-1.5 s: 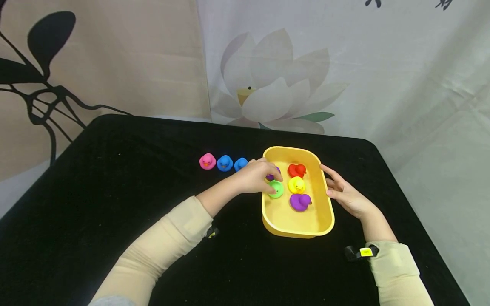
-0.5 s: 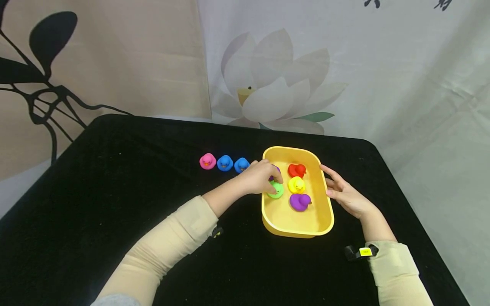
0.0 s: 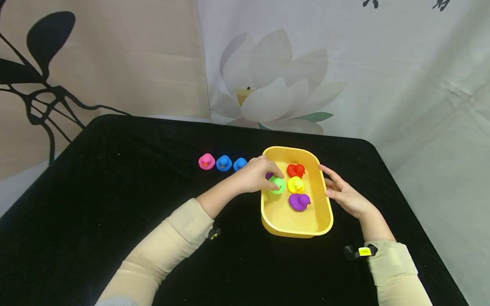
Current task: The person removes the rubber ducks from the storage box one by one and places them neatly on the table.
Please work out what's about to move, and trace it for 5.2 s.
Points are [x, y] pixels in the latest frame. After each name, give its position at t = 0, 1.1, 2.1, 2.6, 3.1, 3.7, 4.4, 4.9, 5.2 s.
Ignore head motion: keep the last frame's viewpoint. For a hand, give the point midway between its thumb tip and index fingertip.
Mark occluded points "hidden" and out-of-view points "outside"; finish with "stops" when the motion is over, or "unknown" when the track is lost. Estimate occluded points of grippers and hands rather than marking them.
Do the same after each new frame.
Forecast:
green rubber duck: [278, 185] [259, 171] [204, 153] [193, 153] [189, 154] [189, 157] stops
left hand: [277, 183] [256, 168] [199, 150] [187, 148] [183, 150] [183, 153] stops

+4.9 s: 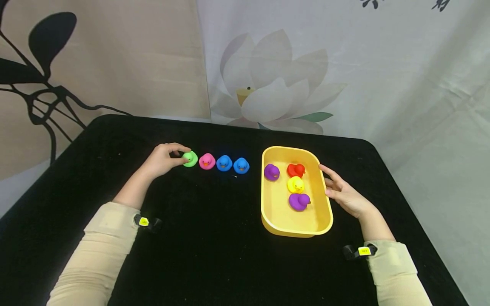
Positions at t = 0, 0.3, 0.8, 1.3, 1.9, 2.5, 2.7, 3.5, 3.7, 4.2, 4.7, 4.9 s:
left hand: [185, 155] [185, 154] [189, 148] [202, 147] [236, 164] [261, 170] [265, 171] [272, 169] stops

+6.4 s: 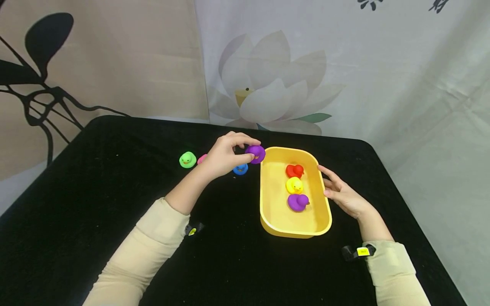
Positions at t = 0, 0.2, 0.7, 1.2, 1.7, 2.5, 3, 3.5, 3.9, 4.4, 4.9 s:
purple rubber duck: [256, 154] [247, 154] [223, 153] [196, 149] [177, 148] [168, 153] [169, 156] stops
left hand: [252, 150] [243, 149] [218, 148] [190, 145] [171, 143] [162, 148] [162, 152] [162, 154] [163, 153] [171, 145] [191, 147]

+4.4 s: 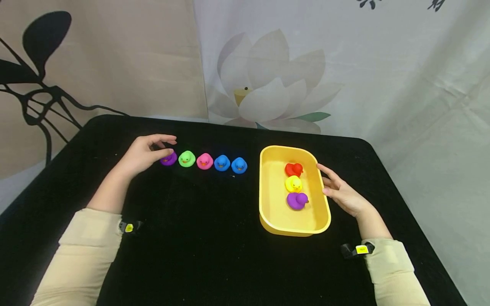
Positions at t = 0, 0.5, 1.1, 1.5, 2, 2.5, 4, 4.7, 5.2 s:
left hand: [170, 144] [190, 146] [233, 168] [261, 179] [283, 189] [298, 197] [302, 200] [303, 197] [303, 193]

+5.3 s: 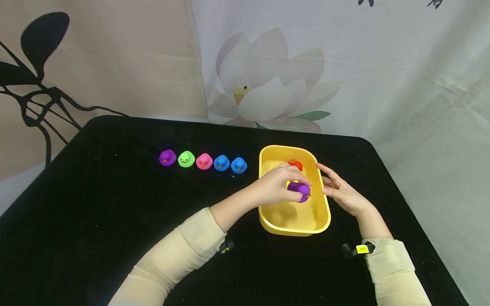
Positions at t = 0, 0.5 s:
purple rubber duck: [299, 191] [288, 186]
left hand: [303, 192] [290, 187]

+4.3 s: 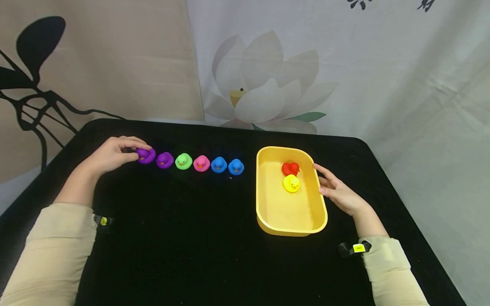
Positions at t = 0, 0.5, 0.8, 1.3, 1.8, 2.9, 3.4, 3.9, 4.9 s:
left hand: [140, 150] [140, 152] [140, 153] [141, 154] [142, 154] [167, 144] [193, 147] [224, 158] [279, 175]

